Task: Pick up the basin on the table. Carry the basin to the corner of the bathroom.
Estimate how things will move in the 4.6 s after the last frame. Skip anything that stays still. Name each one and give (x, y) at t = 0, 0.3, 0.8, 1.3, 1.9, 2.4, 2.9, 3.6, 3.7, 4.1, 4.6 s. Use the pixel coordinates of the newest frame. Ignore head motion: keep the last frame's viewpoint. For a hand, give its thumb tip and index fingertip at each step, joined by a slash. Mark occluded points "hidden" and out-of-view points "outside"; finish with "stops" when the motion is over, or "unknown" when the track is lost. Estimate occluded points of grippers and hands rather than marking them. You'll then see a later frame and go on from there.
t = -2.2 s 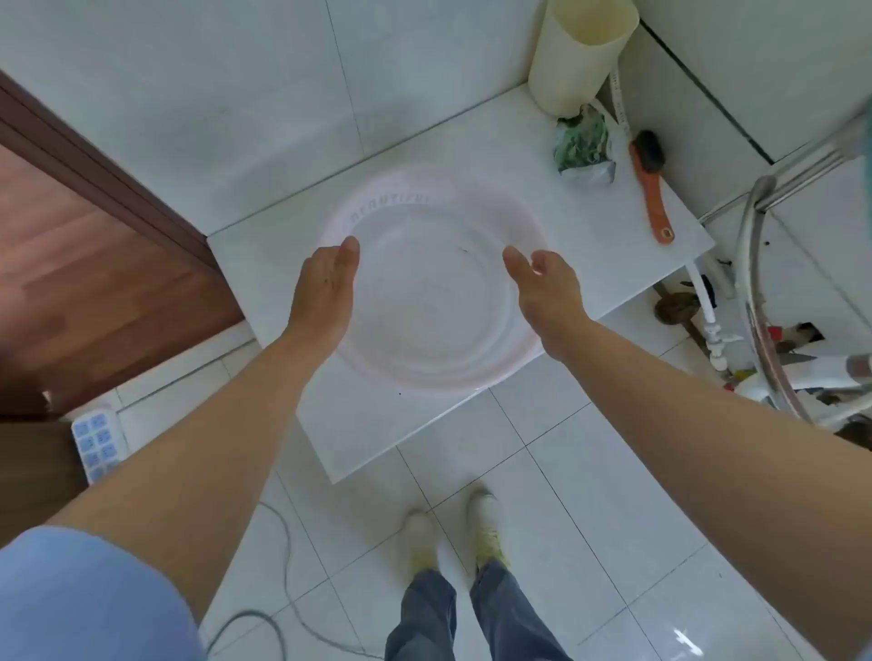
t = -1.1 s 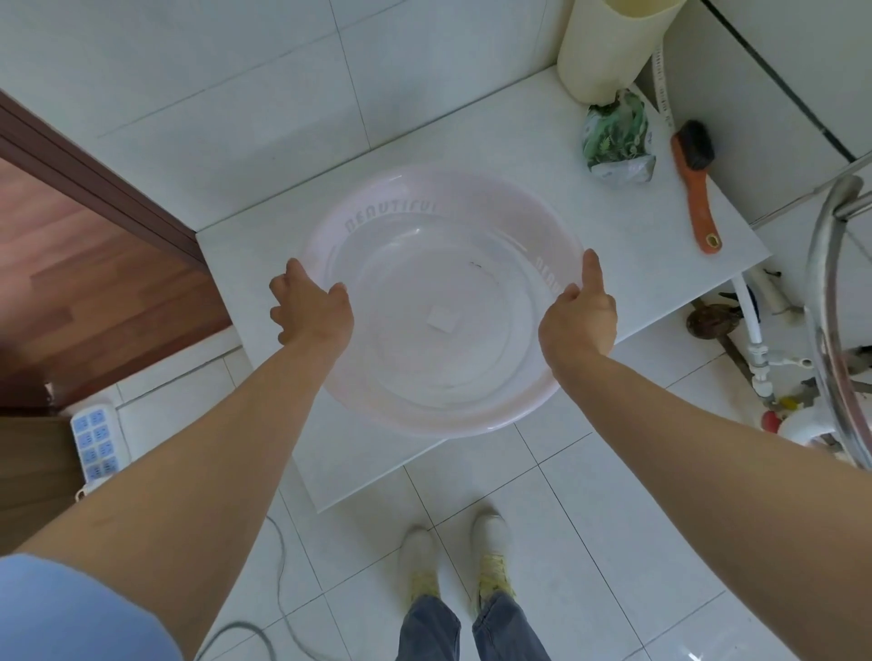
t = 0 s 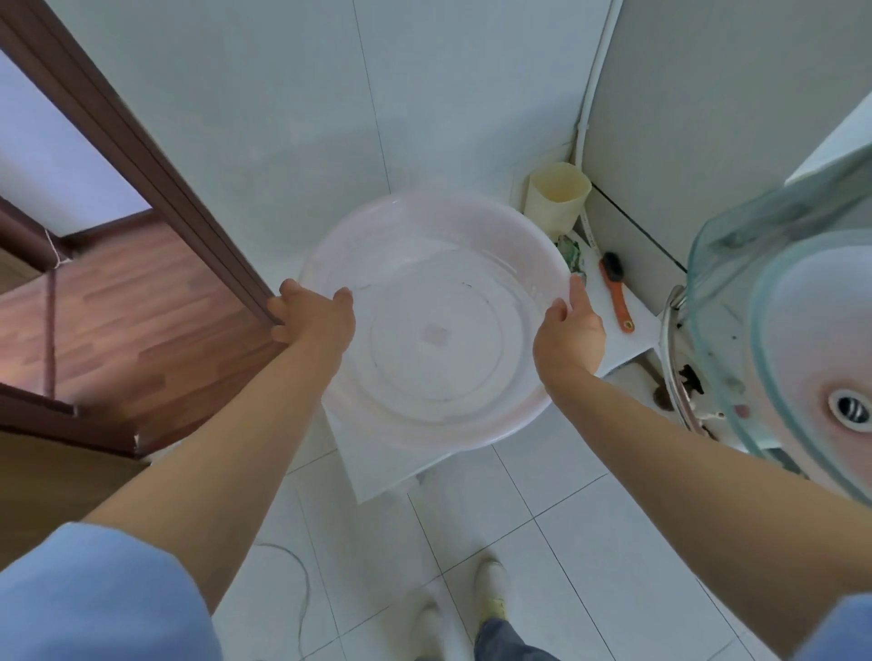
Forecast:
translucent pink plastic basin: (436, 320) (454, 349) (554, 521) outside hidden hidden outside outside outside outside outside
left hand: (340, 287)/(289, 287) (336, 299)/(280, 302) (408, 394)/(335, 372) outside/(676, 584) unknown
right hand: (567, 302)/(580, 275) (627, 334)/(642, 295) (854, 606)/outside outside unknown

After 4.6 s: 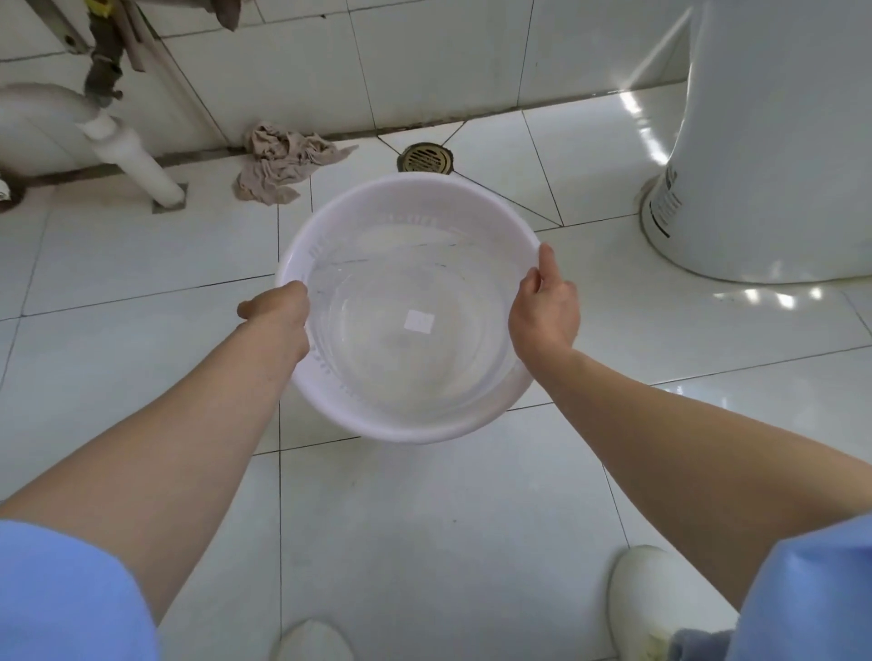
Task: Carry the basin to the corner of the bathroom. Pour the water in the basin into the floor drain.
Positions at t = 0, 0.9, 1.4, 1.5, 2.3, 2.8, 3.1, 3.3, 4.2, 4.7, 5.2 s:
translucent pink plastic basin: (411, 308) (409, 310) (410, 306) (410, 306) (410, 306) (411, 303) (405, 290) (403, 280) (399, 253) (392, 249) (390, 247)
left hand: (298, 288)/(273, 305) (318, 292)/(295, 299) (344, 313)/(307, 279) (373, 329)/(357, 296) (384, 404)/(399, 386) (355, 394)/(394, 374) (344, 363)/(376, 347) (337, 341)/(368, 321) (316, 248)/(335, 224) (303, 227)/(321, 209) (304, 209)/(320, 193)
right hand: (544, 272)/(542, 245) (519, 284)/(527, 257) (488, 308)/(511, 262) (475, 310)/(486, 273) (474, 390)/(440, 359) (486, 385)/(448, 361) (479, 350)/(453, 338) (481, 336)/(460, 325) (467, 243)/(452, 221) (456, 228)/(443, 210) (448, 209)/(443, 197)

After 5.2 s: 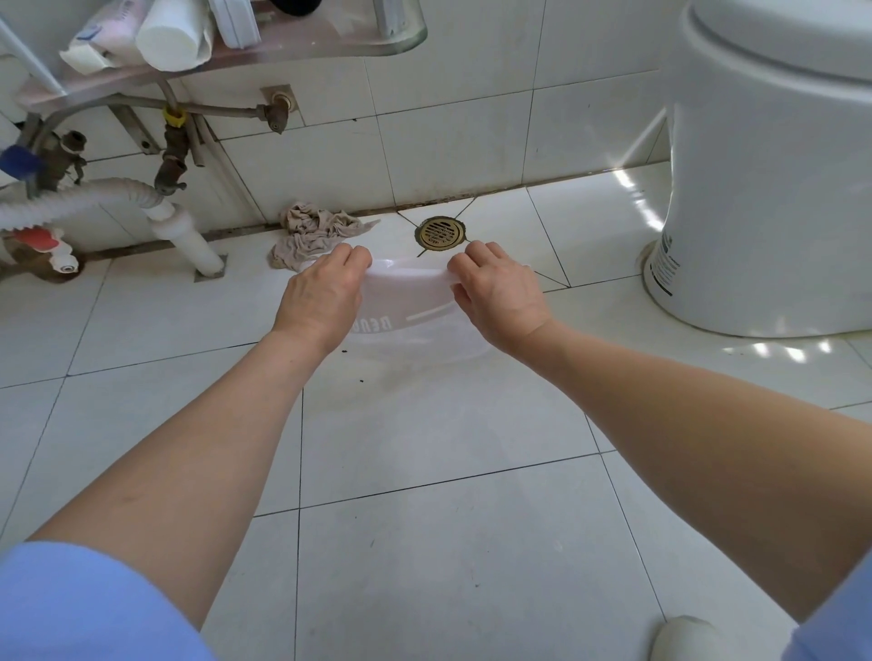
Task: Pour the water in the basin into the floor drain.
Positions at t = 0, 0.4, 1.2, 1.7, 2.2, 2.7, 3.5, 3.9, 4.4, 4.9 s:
translucent pink plastic basin: (411, 308) (404, 307) (405, 306) (406, 304) (404, 303) (407, 305) (399, 307) (401, 305) (403, 304) (395, 300)
left hand: (339, 276)/(353, 263) (326, 263)/(345, 249) (334, 259)/(354, 242) (337, 255)/(356, 240) (338, 251)/(359, 236) (342, 250)/(360, 238) (332, 245)/(354, 229) (338, 237)/(357, 224) (350, 235)/(366, 225) (351, 227)/(367, 217)
right hand: (466, 274)/(461, 264) (453, 268)/(452, 260) (453, 269)/(459, 262) (453, 268)/(461, 257) (454, 266)/(462, 254) (458, 271)/(466, 264) (447, 271)/(456, 269) (452, 272)/(461, 270) (458, 281)/(467, 278) (457, 278)/(464, 279)

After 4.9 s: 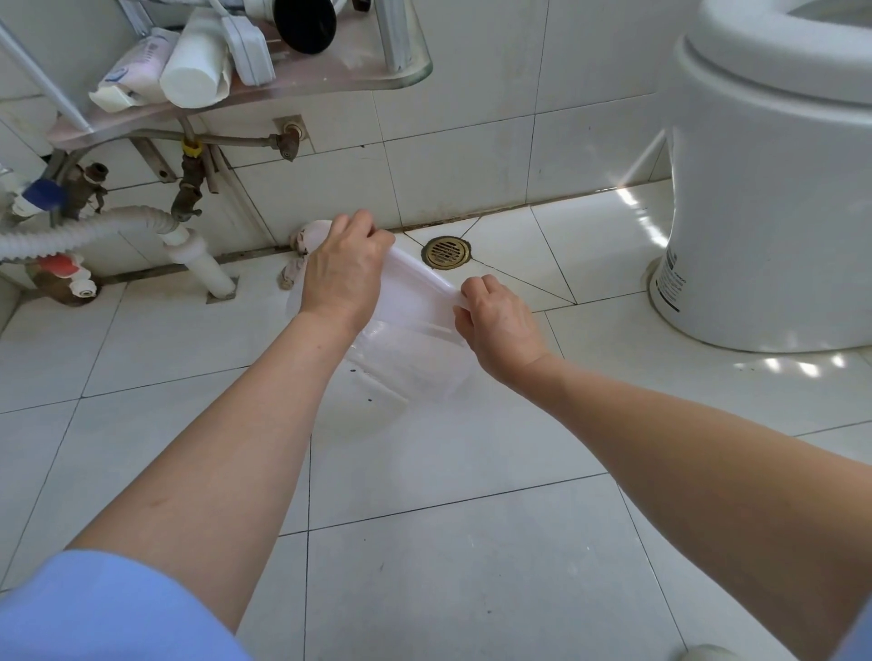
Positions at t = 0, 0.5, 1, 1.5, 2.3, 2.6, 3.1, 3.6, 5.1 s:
translucent pink plastic basin: (403, 320) (396, 311) (395, 300) (391, 289) (394, 290) (394, 290) (394, 291) (398, 292) (384, 307)
left hand: (361, 250)/(376, 241) (387, 243)/(396, 222) (408, 240)/(420, 213) (419, 256)/(433, 225) (427, 265)/(450, 232) (425, 266)/(450, 233) (425, 266)/(450, 235) (429, 271)/(457, 240) (407, 265)/(415, 243)
right hand: (464, 298)/(471, 299) (458, 306)/(469, 308) (463, 309)/(476, 314) (441, 333)/(456, 339) (430, 340)/(441, 346) (428, 342)/(442, 348) (427, 343)/(437, 349) (427, 346)/(430, 349) (442, 346)/(449, 348)

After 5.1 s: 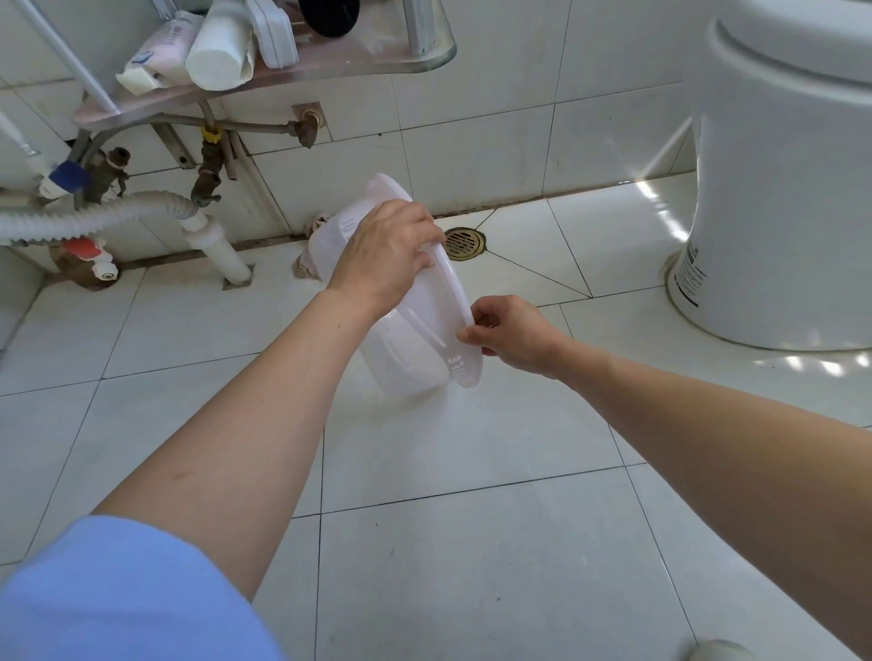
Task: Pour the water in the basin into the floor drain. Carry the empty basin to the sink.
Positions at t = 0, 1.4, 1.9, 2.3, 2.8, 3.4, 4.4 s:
translucent pink plastic basin: (402, 293) (385, 376) (422, 356) (442, 356) (449, 371) (453, 369) (454, 366)
left hand: (426, 250)/(435, 229) (395, 366)/(385, 346) (398, 392)/(390, 370) (412, 441)/(408, 416) (422, 481)/(421, 458) (394, 405)/(379, 360) (379, 398)/(346, 346)
right hand: (458, 333)/(466, 336) (468, 374)/(467, 354) (477, 380)/(481, 360) (493, 426)/(492, 406) (497, 468)/(498, 446) (508, 375)/(522, 337) (549, 391)/(564, 333)

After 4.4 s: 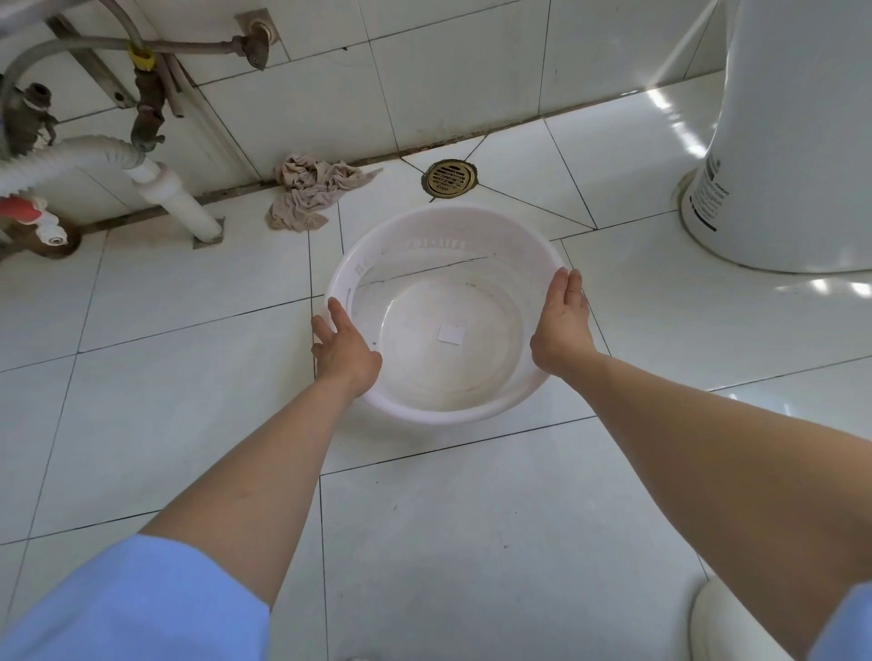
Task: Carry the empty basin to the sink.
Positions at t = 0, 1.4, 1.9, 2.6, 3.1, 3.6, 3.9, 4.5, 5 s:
translucent pink plastic basin: (447, 315) (405, 162) hidden hidden hidden hidden hidden hidden hidden
left hand: (368, 355)/(326, 300) (175, 153)/(110, 243) unknown
right hand: (552, 335)/(568, 271) (751, 28)/outside unknown

